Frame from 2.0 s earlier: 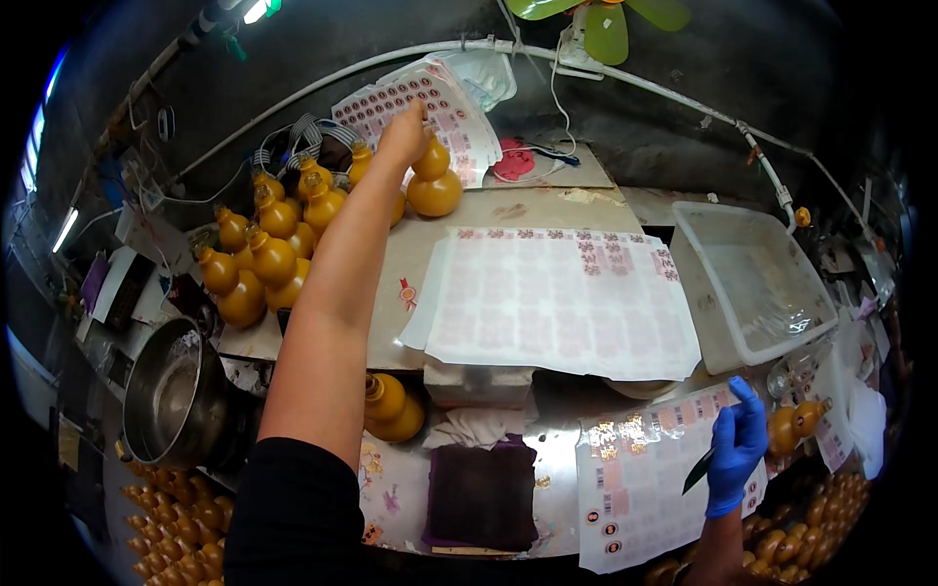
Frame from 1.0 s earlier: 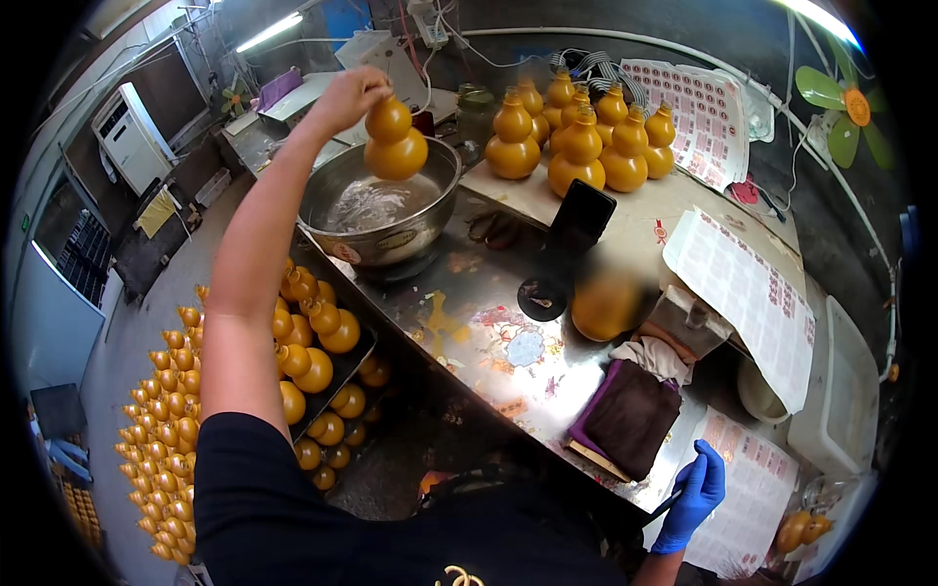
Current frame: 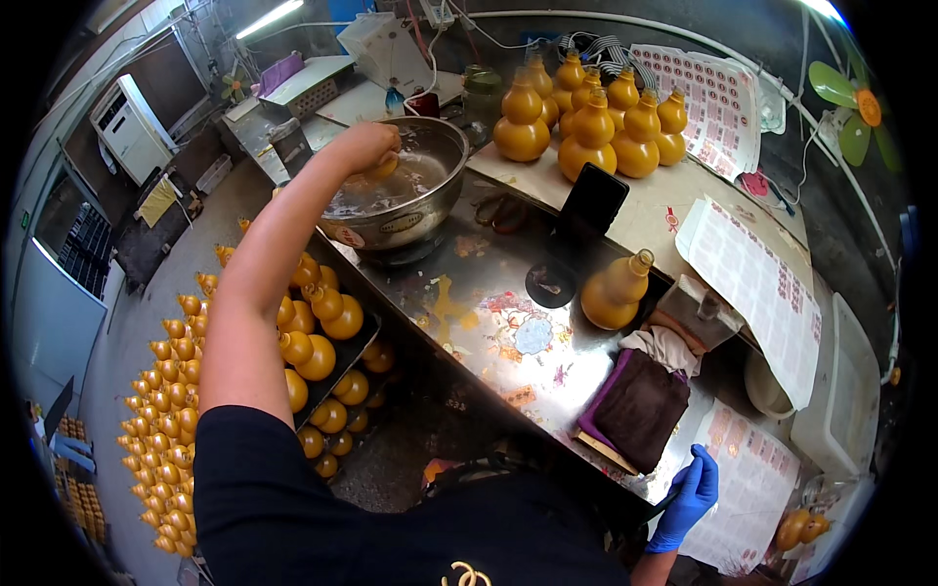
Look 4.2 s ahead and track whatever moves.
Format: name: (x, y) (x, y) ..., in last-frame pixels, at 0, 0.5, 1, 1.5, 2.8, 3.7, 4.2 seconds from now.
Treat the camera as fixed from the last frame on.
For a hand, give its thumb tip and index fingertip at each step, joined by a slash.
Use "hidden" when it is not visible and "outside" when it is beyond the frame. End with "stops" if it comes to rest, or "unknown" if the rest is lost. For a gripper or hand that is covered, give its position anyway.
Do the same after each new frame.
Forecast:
yellow gourd-shaped bottle: (380, 167) (359, 139) (641, 342) (674, 365) (668, 361) (667, 360) (672, 367)
green squeegee card: (658, 507) (653, 507) (653, 487) (642, 477) (646, 537) (646, 577) (657, 585)
left hand: (396, 159)/(391, 151) (340, 85)/(326, 91) (664, 226)/(660, 236) (636, 421)/(670, 350) (635, 391)/(668, 343) (641, 395)/(662, 339) (641, 408)/(664, 344)
right hand: (696, 460)/(694, 449) (688, 459)/(686, 447) (645, 433)/(685, 374) (653, 427)/(703, 396) (686, 492)/(705, 472) (695, 555)/(685, 556) (700, 564)/(696, 564)

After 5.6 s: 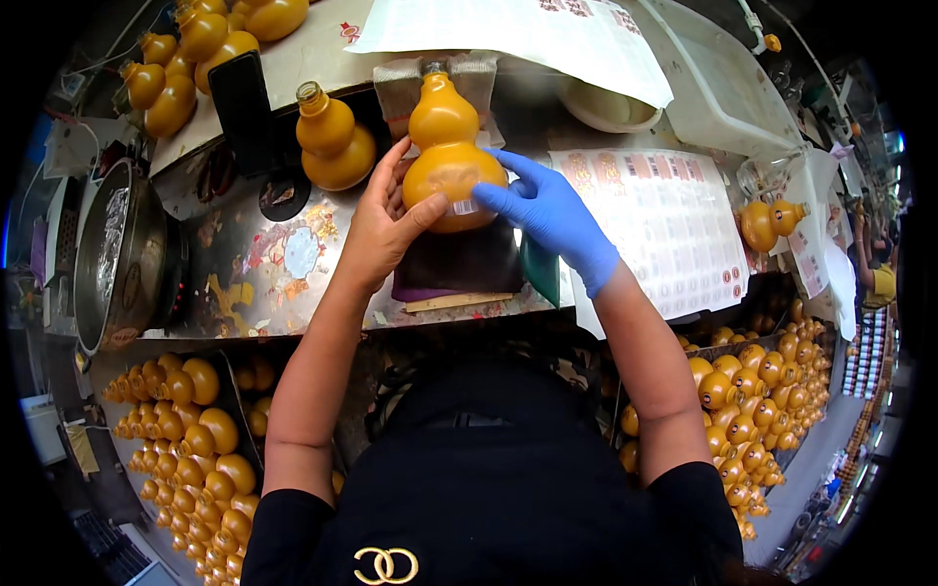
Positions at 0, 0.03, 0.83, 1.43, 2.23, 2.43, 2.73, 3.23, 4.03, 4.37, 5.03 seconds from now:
green squeegee card: (539, 270) (539, 269) (537, 274) (487, 228) (458, 227) (502, 280) (578, 269) (566, 263) (516, 260) (520, 257) (530, 235)
clear decal with barcode: (456, 190) (456, 191) (455, 192) (450, 187) (458, 190) (457, 190) (448, 170) (450, 162) (458, 198) stops
right hand: (477, 191)/(486, 163) (477, 191)/(485, 163) (475, 208)/(489, 161) (488, 227)/(510, 202) (460, 259)/(443, 244) (489, 275)/(490, 253) (574, 263)/(583, 245) (573, 254)/(573, 233) (475, 197)/(497, 171) (471, 191)/(481, 172) (478, 164)/(476, 183)

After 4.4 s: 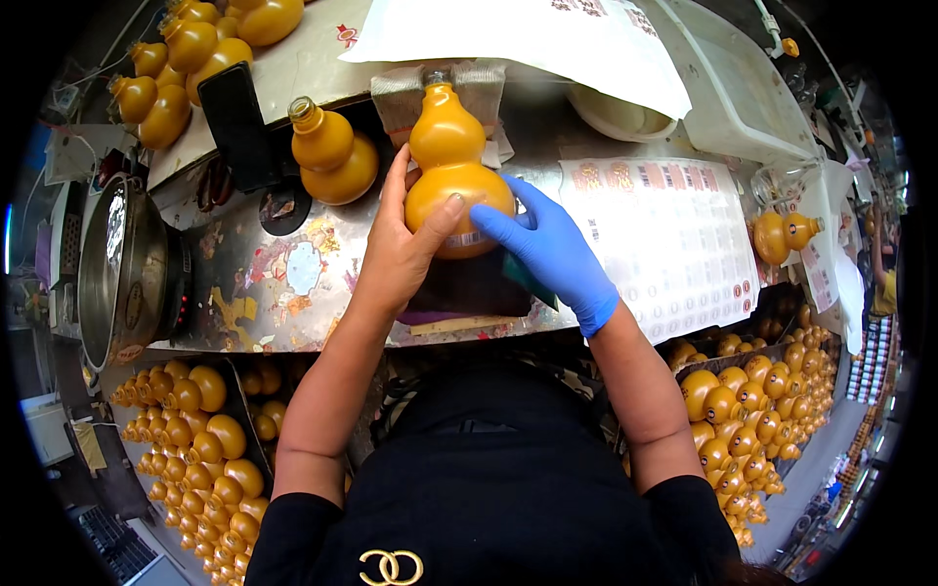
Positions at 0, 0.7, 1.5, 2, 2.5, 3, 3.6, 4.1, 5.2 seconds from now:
green squeegee card: (528, 280) (539, 256) (531, 270) (543, 204) (545, 248) (545, 248) (502, 175) (498, 240) (517, 184)
left hand: (461, 200)/(415, 148) (446, 188)/(418, 145) (442, 183)/(411, 142) (445, 196)/(406, 143) (454, 188)/(425, 142) (460, 173)/(431, 138) (422, 194)/(421, 159) (441, 206)/(407, 157) (446, 179)/(419, 140)
right hand: (477, 213)/(488, 187) (485, 184)/(482, 197) (490, 189)/(486, 199) (557, 182)/(540, 162) (479, 183)/(481, 185) (487, 182)/(484, 194) (495, 200)/(479, 159) (490, 249)/(501, 199) (511, 185)/(508, 155)

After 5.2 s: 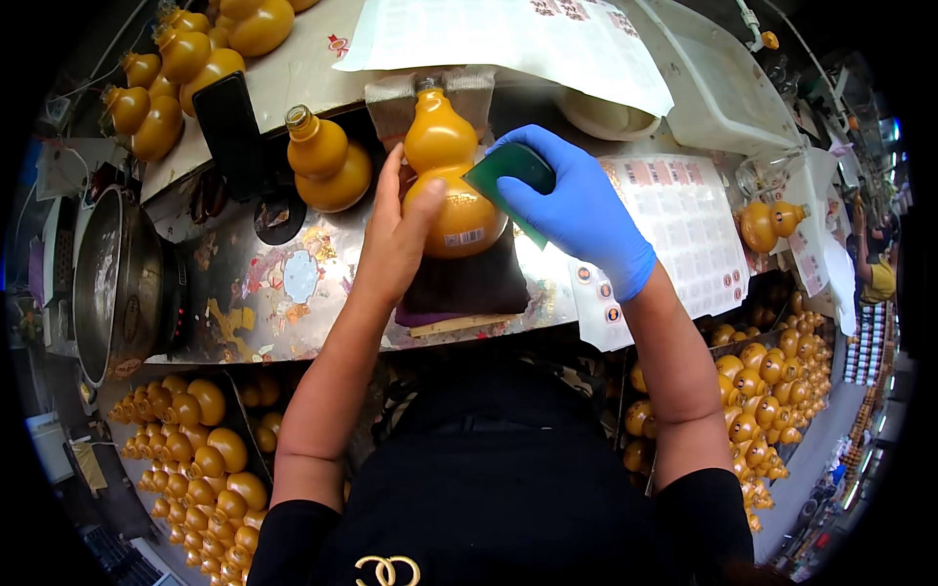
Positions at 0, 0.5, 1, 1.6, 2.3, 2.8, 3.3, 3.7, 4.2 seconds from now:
green squeegee card: (509, 185) (478, 179) (453, 295) (468, 277) (611, 268) (650, 363) (656, 376) (649, 311) (532, 257)
clear decal with barcode: (462, 218) (458, 223) (462, 217) (434, 221) hidden hidden hidden hidden hidden
clear decal with picture print: hidden hidden hidden hidden (603, 189) (652, 288) (677, 325) (608, 234) (442, 213)
left hand: (440, 183)/(411, 146) (421, 160)/(422, 145) (425, 156)/(434, 146) (384, 177)/(389, 152) (457, 247)/(435, 165) (455, 240)/(421, 167) (447, 251)/(392, 173) (454, 252)/(422, 172) (450, 244)/(405, 167)
right hand: (504, 186)/(499, 157) (474, 180)/(462, 160) (471, 297)/(442, 285) (475, 268)/(469, 260) (623, 224)/(613, 197) (666, 321)/(660, 317) (682, 340)/(677, 337) (636, 244)/(631, 250) (478, 201)/(499, 205)

